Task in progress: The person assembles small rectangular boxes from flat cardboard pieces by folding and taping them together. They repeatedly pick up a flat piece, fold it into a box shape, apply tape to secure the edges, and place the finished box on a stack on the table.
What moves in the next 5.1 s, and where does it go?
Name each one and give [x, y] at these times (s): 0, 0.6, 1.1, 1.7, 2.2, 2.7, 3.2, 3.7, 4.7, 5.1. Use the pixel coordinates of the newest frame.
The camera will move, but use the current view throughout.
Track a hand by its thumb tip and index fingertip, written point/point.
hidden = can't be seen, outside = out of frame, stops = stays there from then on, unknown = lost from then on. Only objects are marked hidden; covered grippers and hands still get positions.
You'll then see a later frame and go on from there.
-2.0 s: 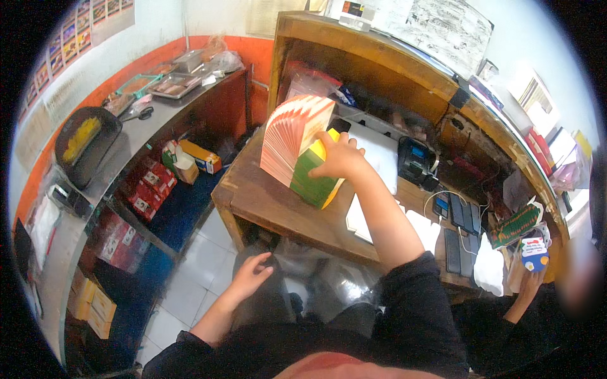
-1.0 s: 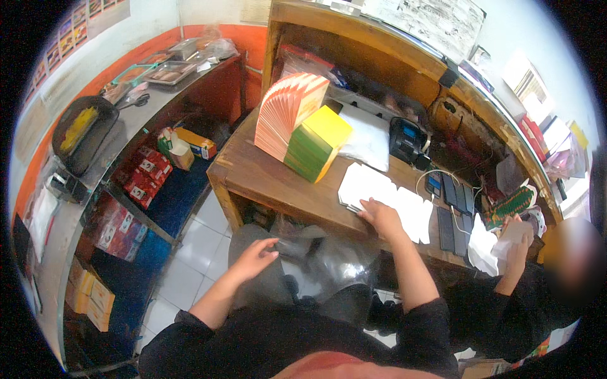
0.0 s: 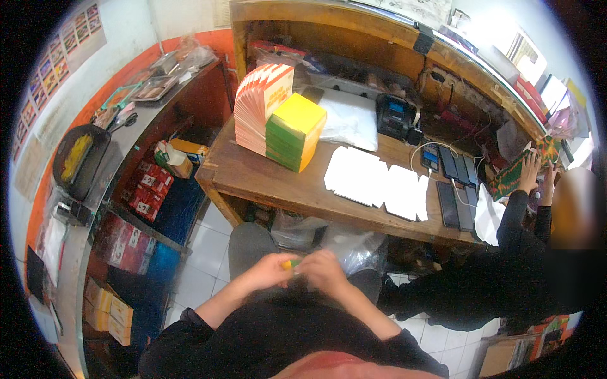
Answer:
yellow, green and orange cardboard box: [296, 266] [301, 268] [301, 272] [303, 273] [301, 238] [305, 235] [324, 239] [321, 264] [309, 281] [310, 287]
left hand: [294, 273]/[300, 259] [303, 273]/[307, 261] [299, 277]/[307, 265] [300, 277]/[301, 273] [299, 254]/[302, 246] [295, 247]/[294, 243] [313, 260]/[316, 252] [312, 281]/[312, 266] [304, 279]/[300, 277] [307, 284]/[307, 282]
right hand: [303, 273]/[298, 270] [307, 270]/[307, 264] [310, 271]/[306, 267] [307, 270]/[308, 267] [309, 263]/[312, 250] [308, 258]/[311, 260] [318, 267]/[322, 258] [341, 281]/[344, 279] [316, 287]/[315, 279] [317, 289]/[315, 288]

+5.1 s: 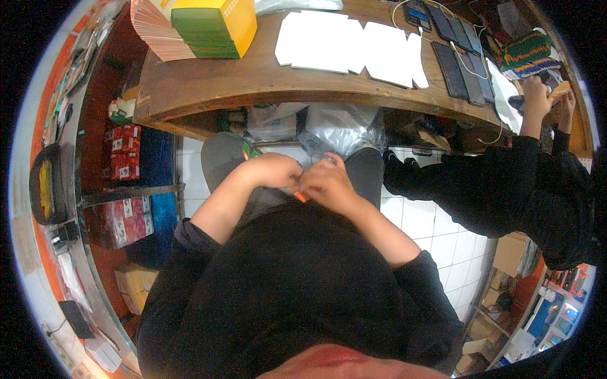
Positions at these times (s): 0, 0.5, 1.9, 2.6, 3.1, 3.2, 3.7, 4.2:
yellow, green and orange cardboard box: [298, 189] [300, 153] [266, 147] [297, 160] [285, 157] [284, 149] [285, 156] [312, 138]
left hand: [293, 186]/[293, 182] [294, 184]/[295, 184] [299, 160]/[300, 148] [269, 140]/[279, 145] [279, 142]/[280, 133] [283, 143]/[282, 132] [248, 138]/[261, 142] [285, 151]/[289, 150]
right hand: [306, 190]/[303, 190] [331, 152]/[334, 146] [299, 156]/[301, 154] [305, 146]/[301, 139] [289, 158]/[294, 157] [286, 154]/[290, 152] [311, 134]/[313, 119] [309, 159]/[307, 153]

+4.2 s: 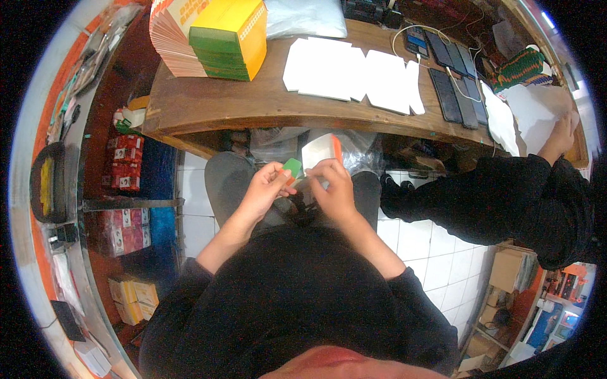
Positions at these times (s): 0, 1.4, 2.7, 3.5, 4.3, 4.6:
yellow, green and orange cardboard box: [314, 161] [301, 164] [288, 138] outside [227, 11] [227, 11]
left hand: [288, 173]/[292, 172] [257, 127]/[266, 92] [276, 119]/[277, 105] [214, 153]/[204, 134] [232, 165]/[229, 146] [234, 163]/[231, 143]
right hand: [311, 181]/[309, 176] [312, 100]/[302, 97] [303, 123]/[305, 92] [228, 23]/outside [287, 74]/[294, 30] [329, 94]/[330, 82]

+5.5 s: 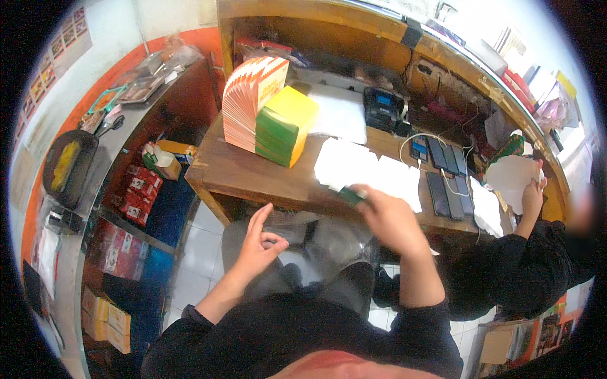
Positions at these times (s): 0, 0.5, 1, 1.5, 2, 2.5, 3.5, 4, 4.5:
yellow, green and orange cardboard box: [375, 207] [314, 251] [300, 265] [300, 268] [293, 247] [294, 231] [316, 252] [312, 262] [307, 271]
left hand: [283, 237]/[281, 215] [297, 253]/[298, 248] [301, 274]/[303, 265] [300, 274]/[295, 271] [289, 252]/[293, 247] [291, 248]/[291, 241] [313, 274]/[314, 258] [304, 266]/[303, 262] [311, 280]/[308, 273]
right hand: [362, 205]/[356, 187] [312, 262]/[310, 258] [304, 269]/[302, 265] [301, 268]/[303, 262] [300, 262]/[303, 238] [305, 256]/[307, 252] [346, 270]/[348, 266] [322, 268]/[319, 264] [317, 276]/[313, 276]

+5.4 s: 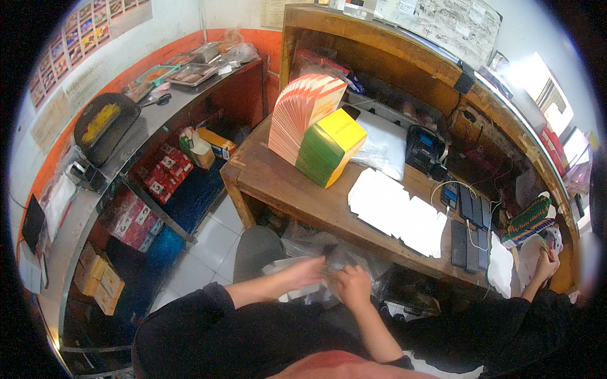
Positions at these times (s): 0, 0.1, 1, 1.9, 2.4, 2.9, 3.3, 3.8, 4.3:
yellow, green and orange cardboard box: [313, 281] [314, 270] [296, 246] [312, 276] [307, 250] [309, 255] [308, 254] [314, 274] [341, 269]
left hand: [323, 261]/[326, 266] [321, 265]/[324, 267] [322, 268]/[323, 263] [317, 256]/[320, 258] [324, 259]/[329, 252] [324, 261]/[329, 254] [321, 262]/[325, 257] [298, 255]/[297, 260] [317, 279]/[322, 276]
right hand: [339, 279]/[335, 273] [341, 277]/[340, 272] [323, 273]/[327, 267] [330, 265]/[335, 268] [325, 263]/[326, 268] [326, 261]/[325, 264] [326, 262]/[326, 261] [337, 269]/[340, 264] [327, 289]/[328, 287]

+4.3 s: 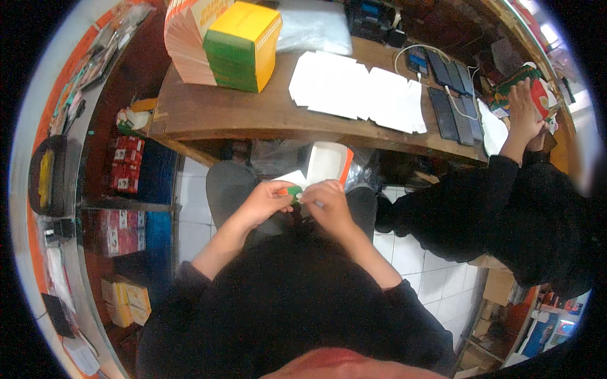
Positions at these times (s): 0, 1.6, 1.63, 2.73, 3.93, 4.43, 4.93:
yellow, green and orange cardboard box: [316, 174] [292, 173] [290, 168] [286, 170] [242, 23] stops
yellow, green and orange cardboard box: [358, 92] [358, 92] [358, 92] [358, 92] [355, 88] [356, 41] [305, 190]
left hand: [292, 196]/[298, 190] [271, 123]/[274, 124] [274, 124]/[275, 126] [260, 145]/[266, 130] [247, 188]/[241, 166] [252, 187]/[245, 161] [279, 181]/[277, 176]
right hand: [307, 203]/[306, 201] [300, 136]/[301, 136] [301, 138]/[303, 136] [299, 187]/[297, 149] [305, 100]/[309, 59] [368, 73]/[359, 58] [300, 185]/[298, 181]

